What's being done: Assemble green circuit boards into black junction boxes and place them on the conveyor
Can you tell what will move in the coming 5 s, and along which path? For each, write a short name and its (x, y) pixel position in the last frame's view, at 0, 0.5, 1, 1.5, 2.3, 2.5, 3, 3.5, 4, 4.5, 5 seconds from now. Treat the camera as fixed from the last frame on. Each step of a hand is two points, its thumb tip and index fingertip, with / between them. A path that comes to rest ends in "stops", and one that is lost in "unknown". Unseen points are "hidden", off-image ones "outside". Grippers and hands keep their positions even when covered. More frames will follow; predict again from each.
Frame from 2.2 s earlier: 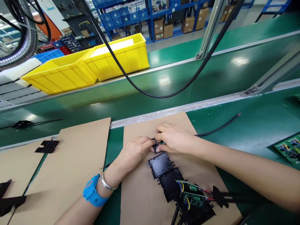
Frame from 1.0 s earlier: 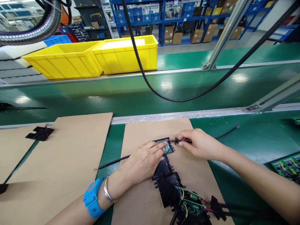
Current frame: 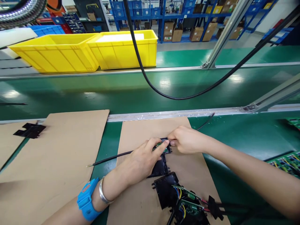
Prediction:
black junction box with wired circuit board: (162, 147) (163, 148) (160, 147) (157, 97) (95, 106) stops
black junction box: (159, 167) (159, 167) (159, 167) (159, 167) (159, 167) (154, 172) (155, 170) (155, 172) (156, 171) (161, 171) (159, 170)
green circuit board with cables: (188, 194) (188, 194) (188, 194) (188, 194) (149, 166) (153, 165) (155, 167) (155, 169) (157, 170) (161, 169) (159, 169)
left hand: (158, 156)/(166, 144) (159, 158)/(169, 146) (143, 157)/(148, 144) (145, 108)/(145, 101) (146, 171)/(146, 159) (147, 182)/(146, 160) (147, 179)/(148, 161) (148, 180)/(150, 163) (150, 182)/(151, 162) (153, 183)/(152, 165) (151, 182)/(151, 164)
right hand: (175, 143)/(178, 148) (174, 144)/(171, 144) (182, 149)/(177, 143) (182, 110)/(180, 107) (158, 172)/(154, 171) (160, 170)/(148, 163) (163, 166)/(157, 163) (162, 171)/(160, 165) (162, 172)/(162, 171) (162, 166)/(159, 168) (159, 169)/(160, 171)

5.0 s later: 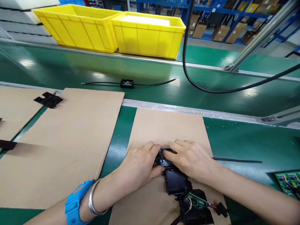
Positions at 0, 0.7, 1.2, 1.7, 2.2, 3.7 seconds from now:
black junction box: (166, 159) (166, 157) (167, 158) (169, 159) (180, 159) (183, 157)
green circuit board with cables: (166, 157) (169, 157) (171, 158) (173, 161) (185, 159) (186, 156)
left hand: (159, 167)/(161, 151) (152, 160)/(155, 157) (149, 159)/(153, 162) (146, 158)/(153, 161) (173, 175)/(180, 164) (169, 171)/(174, 167)
right hand: (169, 157)/(170, 159) (172, 156)/(168, 157) (168, 156)/(166, 157) (159, 156)/(160, 148) (176, 171)/(173, 152) (190, 156)/(186, 159)

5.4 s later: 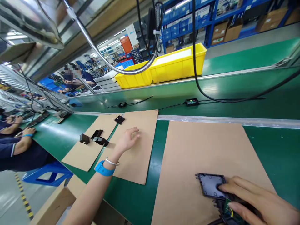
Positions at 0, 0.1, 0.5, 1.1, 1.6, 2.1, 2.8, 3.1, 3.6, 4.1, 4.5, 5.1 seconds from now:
black junction box: (213, 186) (214, 188) (219, 190) (219, 190) (218, 185) (213, 183) (217, 182) (215, 180) (214, 178) (216, 179) (217, 182) (219, 185)
green circuit board with cables: (232, 210) (232, 210) (237, 198) (206, 180) (208, 179) (206, 179) (211, 182) (211, 183) (209, 185) (206, 182) stops
brown cardboard sheet: (131, 144) (131, 144) (131, 144) (131, 144) (125, 150) (120, 151) (123, 150) stops
left hand: (140, 134)/(140, 130) (137, 137)/(137, 134) outside/(211, 170) (204, 179)/(202, 168) (142, 177)/(144, 158) (159, 114)/(157, 111) (201, 186)/(206, 180) (201, 189)/(205, 176) (199, 189)/(203, 175) (191, 177)/(197, 184) (189, 179)/(193, 183) (194, 175)/(197, 178)
right hand: (235, 206)/(221, 185) (237, 208)/(223, 186) (251, 200)/(250, 205) (225, 188)/(208, 176) (222, 178)/(205, 171) (220, 179)/(205, 172) (223, 176)/(213, 175) (219, 180)/(212, 180) (221, 184)/(218, 186) (218, 183)/(217, 186) (216, 185)/(215, 185) (204, 186)/(206, 173)

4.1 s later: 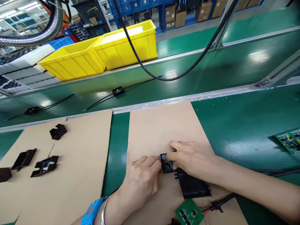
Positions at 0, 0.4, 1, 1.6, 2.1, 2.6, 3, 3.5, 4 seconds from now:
green circuit board with cables: (169, 162) (170, 163) (170, 165) (173, 162) (170, 159) (174, 159) (173, 158) (170, 162) (167, 161)
left hand: (153, 167)/(159, 171) (153, 168)/(157, 170) (156, 163)/(159, 164) (168, 173)/(178, 169) (165, 172)/(178, 162) (167, 177)/(178, 162) (167, 177)/(179, 161) (160, 174)/(168, 165) (165, 175)/(170, 171)
right hand: (176, 161)/(176, 164) (175, 162)/(174, 163) (166, 170)/(166, 156) (191, 158)/(188, 166) (190, 156)/(193, 163) (190, 158)/(191, 159) (190, 159)/(190, 166) (189, 160)/(185, 160) (181, 162)/(175, 157)

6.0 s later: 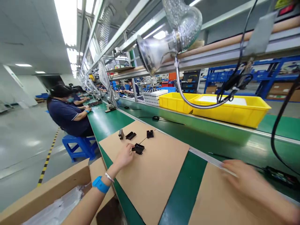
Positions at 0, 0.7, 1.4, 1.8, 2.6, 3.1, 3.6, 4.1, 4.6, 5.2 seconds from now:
brown cardboard sheet: (150, 170) (143, 169) (149, 166) stops
left hand: (137, 151)/(138, 148) (127, 152)/(127, 145) outside outside outside outside outside outside outside outside

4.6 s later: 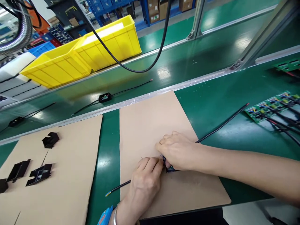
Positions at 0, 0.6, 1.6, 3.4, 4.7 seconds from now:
black junction box: (172, 162) (176, 160) (177, 158) (118, 82) (118, 82)
green circuit board with cables: (171, 165) (177, 159) (176, 157) (117, 81) (117, 81)
empty black junction box: (51, 140) (51, 140) (51, 140) (54, 141) (99, 123)
empty black junction box: (39, 175) (39, 175) (39, 175) hidden (45, 149)
empty black junction box: (18, 171) (18, 171) (18, 171) (18, 171) outside
empty black junction box: (3, 186) (3, 186) (3, 186) (3, 186) (6, 175)
left hand: (157, 167)/(164, 164) (173, 172)/(183, 163) (173, 173)/(181, 157) (44, 156)/(41, 152) outside
right hand: (166, 160)/(162, 155) (194, 146)/(189, 146) (194, 153)/(192, 161) (109, 121)/(108, 122) (47, 147)/(54, 150)

